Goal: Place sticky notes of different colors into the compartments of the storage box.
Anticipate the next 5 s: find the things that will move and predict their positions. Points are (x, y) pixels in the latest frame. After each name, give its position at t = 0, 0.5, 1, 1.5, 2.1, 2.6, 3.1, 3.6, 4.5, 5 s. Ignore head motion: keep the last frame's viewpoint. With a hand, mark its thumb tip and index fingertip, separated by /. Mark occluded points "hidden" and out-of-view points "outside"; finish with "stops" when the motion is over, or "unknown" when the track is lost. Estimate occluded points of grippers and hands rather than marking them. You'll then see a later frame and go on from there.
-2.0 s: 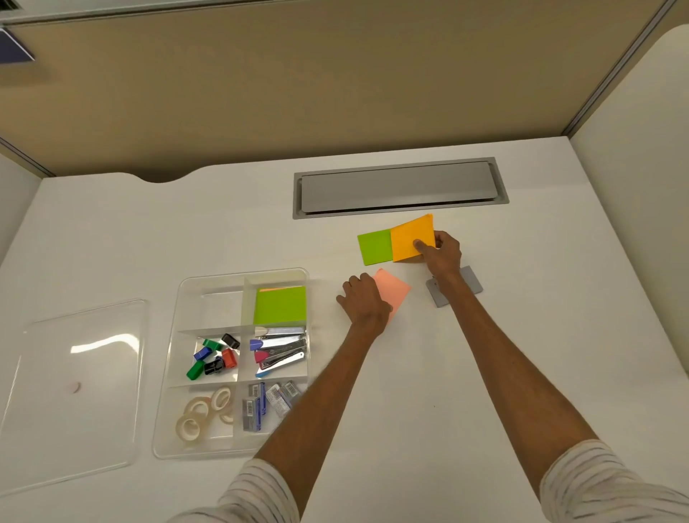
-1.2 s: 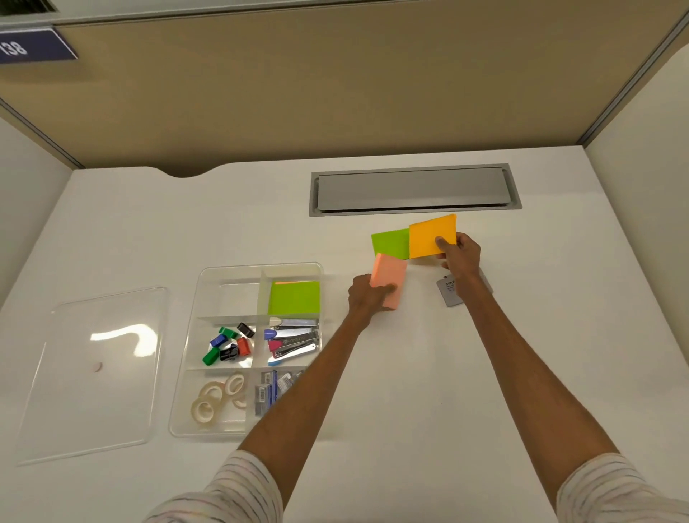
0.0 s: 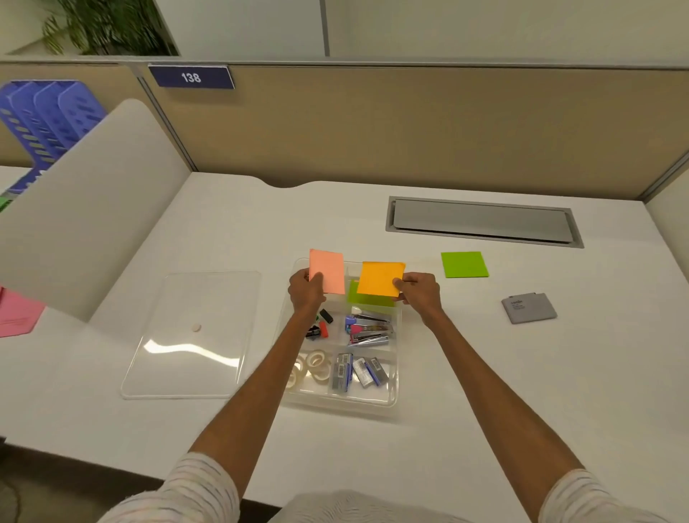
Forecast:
orange sticky note pad: (380, 278) (375, 291) (388, 303) (388, 303) (388, 303) (388, 303) hidden hidden hidden hidden
pink sticky note pad: (327, 271) (351, 275) (373, 287) (372, 292) (372, 292) (372, 292) (372, 292) (372, 292) hidden hidden
green sticky note pad: (464, 264) (464, 264) (464, 264) (461, 261) (464, 262) (465, 259) (432, 251) (374, 279) (372, 294) (374, 295)
left hand: (317, 277)/(316, 274) (340, 274)/(331, 271) (366, 281)/(362, 274) (391, 260)/(394, 251) (455, 273)/(446, 266) (449, 261)/(440, 254) (418, 253)/(403, 244) (358, 279)/(348, 273) (393, 276)/(389, 274) (457, 299)/(446, 289)
right hand: (396, 281)/(399, 280) (383, 281)/(393, 293) (425, 270)/(429, 282) (455, 266)/(467, 267) (472, 270)/(488, 267) (478, 261)/(482, 262) (450, 255)/(453, 260) (394, 280)/(395, 286) (432, 273)/(436, 284) (522, 287)/(537, 289)

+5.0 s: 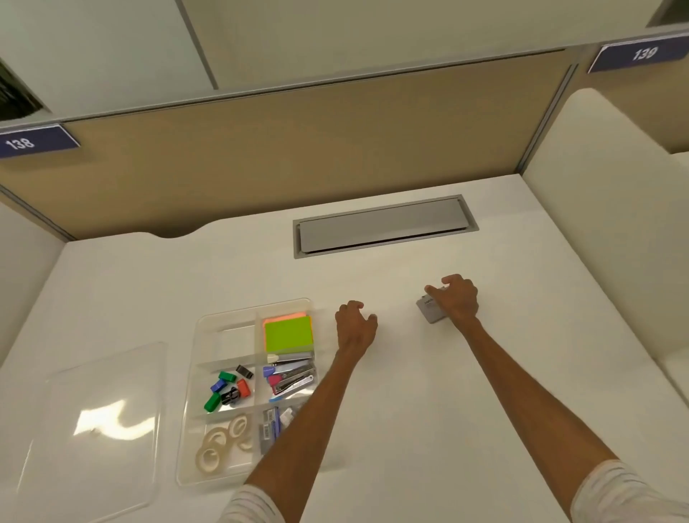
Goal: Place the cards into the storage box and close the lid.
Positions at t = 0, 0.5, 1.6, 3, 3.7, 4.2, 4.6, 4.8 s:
gray cards: (434, 307) (431, 308) (318, 303) (218, 335) (209, 357) stops
left hand: (372, 316)/(361, 307) (422, 321)/(413, 313) (292, 319)/(292, 301) (198, 342)/(201, 332) (153, 359)/(154, 349) (54, 440)/(50, 430) (56, 474)/(2, 507) (47, 480)/outside
right hand: (428, 287)/(444, 284) (443, 298)/(453, 294) (329, 298)/(341, 291) (244, 333)/(246, 323) (200, 342)/(195, 343) (137, 403)/(145, 387) (149, 429)/(156, 404) (149, 428)/(156, 405)

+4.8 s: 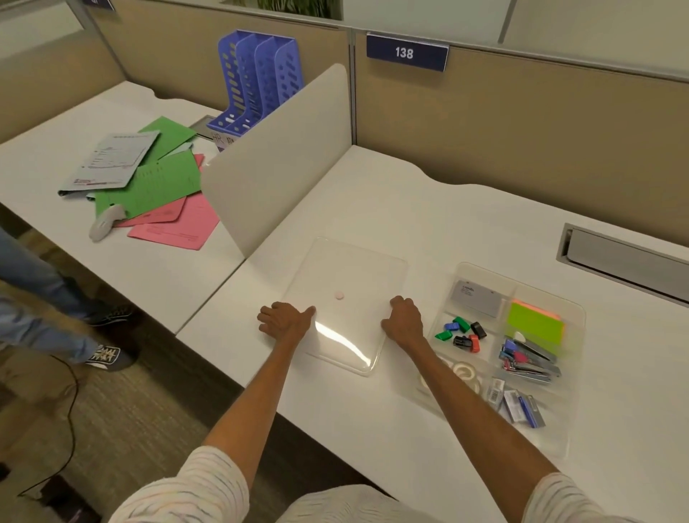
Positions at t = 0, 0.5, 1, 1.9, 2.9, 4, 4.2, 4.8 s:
clear plastic lid: (339, 300) (355, 293) (399, 261) (493, 295) (508, 347) stops
left hand: (313, 309)/(277, 311) (305, 281)/(299, 290) (381, 252)/(377, 252) (487, 295)/(463, 280) (457, 330)/(436, 309) (468, 333)/(454, 318) (466, 328)/(458, 321) (460, 323)/(443, 309)
right hand: (389, 322)/(394, 308) (394, 315)/(404, 304) (417, 232)/(414, 242) (546, 285)/(541, 279) (577, 364)/(583, 367) (584, 363)/(573, 368) (588, 366)/(580, 373) (594, 376)/(581, 385)

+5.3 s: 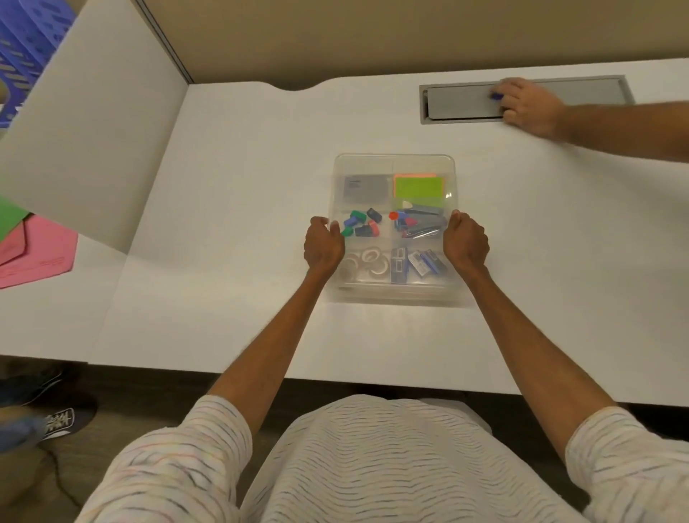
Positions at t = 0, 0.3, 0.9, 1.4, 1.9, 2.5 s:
left hand: (333, 222)/(325, 224) (331, 229)/(330, 246) (332, 207)/(327, 223) (338, 164)/(334, 176) (339, 158)/(342, 174) (347, 158)/(332, 162)
right hand: (460, 213)/(456, 226) (458, 214)/(456, 228) (456, 180)/(456, 197) (449, 157)/(455, 175) (448, 162)/(450, 170) (444, 159)/(453, 147)

